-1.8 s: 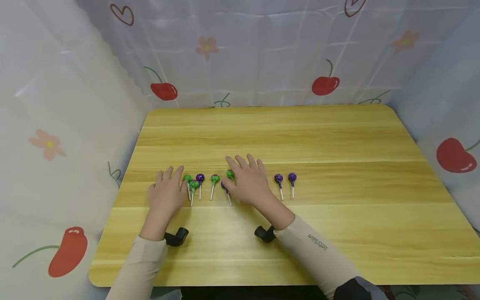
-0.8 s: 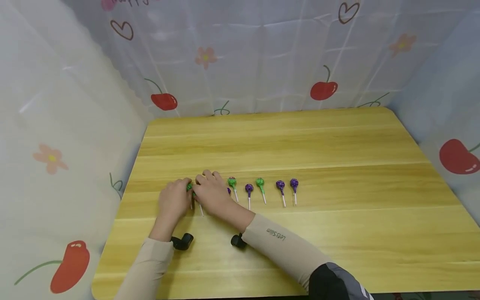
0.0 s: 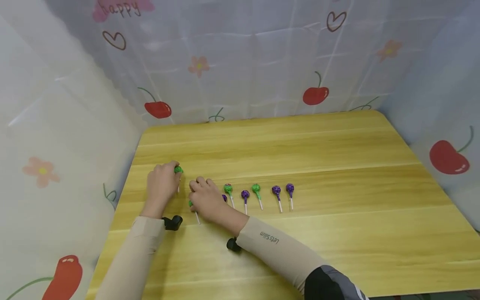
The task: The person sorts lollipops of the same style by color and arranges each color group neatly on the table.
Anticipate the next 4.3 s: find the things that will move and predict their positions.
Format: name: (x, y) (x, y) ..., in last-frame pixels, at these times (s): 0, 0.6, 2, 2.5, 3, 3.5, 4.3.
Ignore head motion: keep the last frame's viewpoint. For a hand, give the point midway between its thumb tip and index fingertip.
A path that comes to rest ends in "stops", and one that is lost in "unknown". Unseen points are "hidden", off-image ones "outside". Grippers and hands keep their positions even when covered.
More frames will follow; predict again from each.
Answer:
green lollipop: (192, 205) (192, 206) (192, 206) (198, 168) (202, 166) stops
left hand: (181, 168) (186, 163) (189, 166) (188, 165) (188, 164) (188, 165) (197, 164)
right hand: (195, 207) (194, 208) (194, 206) (198, 169) (203, 166) (202, 166) (211, 161)

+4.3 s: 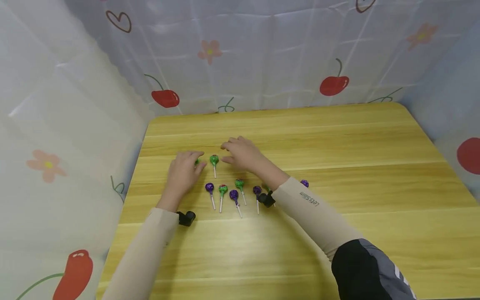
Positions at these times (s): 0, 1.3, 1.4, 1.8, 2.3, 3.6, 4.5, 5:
green lollipop: (223, 193) (224, 192) (225, 192) (225, 174) (238, 159) stops
green lollipop: (241, 187) (242, 185) (242, 185) (243, 185) (246, 186) (255, 166) (257, 158) (258, 157)
left hand: (207, 159) (232, 190) (232, 189) (232, 172) (243, 156) (246, 161) stops
right hand: (223, 155) (242, 187) (242, 187) (244, 187) (246, 187) (254, 166) (257, 158) (257, 154)

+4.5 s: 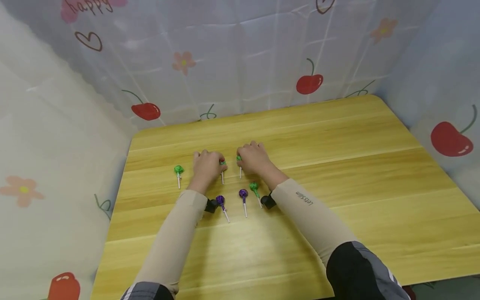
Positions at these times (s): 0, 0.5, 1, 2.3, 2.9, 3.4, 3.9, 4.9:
green lollipop: (254, 190) (254, 190) (254, 190) (262, 159) (265, 154) stops
purple lollipop: (196, 198) (196, 198) (196, 198) (196, 198) (196, 198) (196, 198) (196, 198) (181, 204)
left hand: (228, 164) (228, 163) (226, 161) (201, 194) (201, 194) (200, 191) (200, 189) (189, 201)
right hand: (239, 161) (239, 158) (245, 162) (258, 160) (263, 153) (252, 152) (218, 193) (218, 205)

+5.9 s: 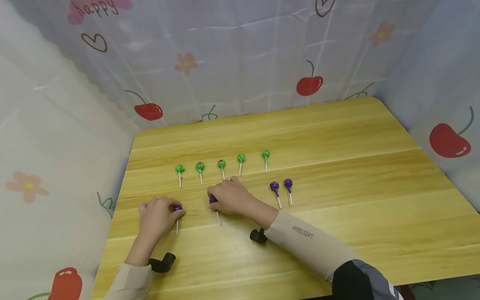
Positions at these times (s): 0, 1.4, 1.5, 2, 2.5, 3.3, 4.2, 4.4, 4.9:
purple lollipop: (214, 203) (197, 208) (197, 208) (197, 208) (197, 208) hidden hidden hidden hidden
purple lollipop: (241, 196) (241, 196) (241, 196) (241, 196) (245, 196) (227, 205) (225, 210) stops
purple lollipop: (275, 190) (275, 190) (275, 190) (275, 190) (274, 188) (274, 189) (265, 187) (253, 193) (242, 200)
left hand: (185, 209) (183, 204) (185, 200) (237, 193) (249, 194) (231, 204) stops
right hand: (213, 206) (210, 193) (220, 189) (268, 181) (272, 189) (272, 189) (265, 188) (251, 193) (242, 201)

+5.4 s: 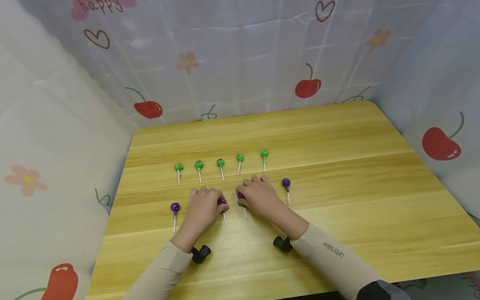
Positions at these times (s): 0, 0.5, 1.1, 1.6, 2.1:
purple lollipop: (287, 187) (286, 185) (285, 184) (270, 193) (269, 195)
right hand: (240, 199) (262, 183) (281, 184) (268, 193) (266, 194)

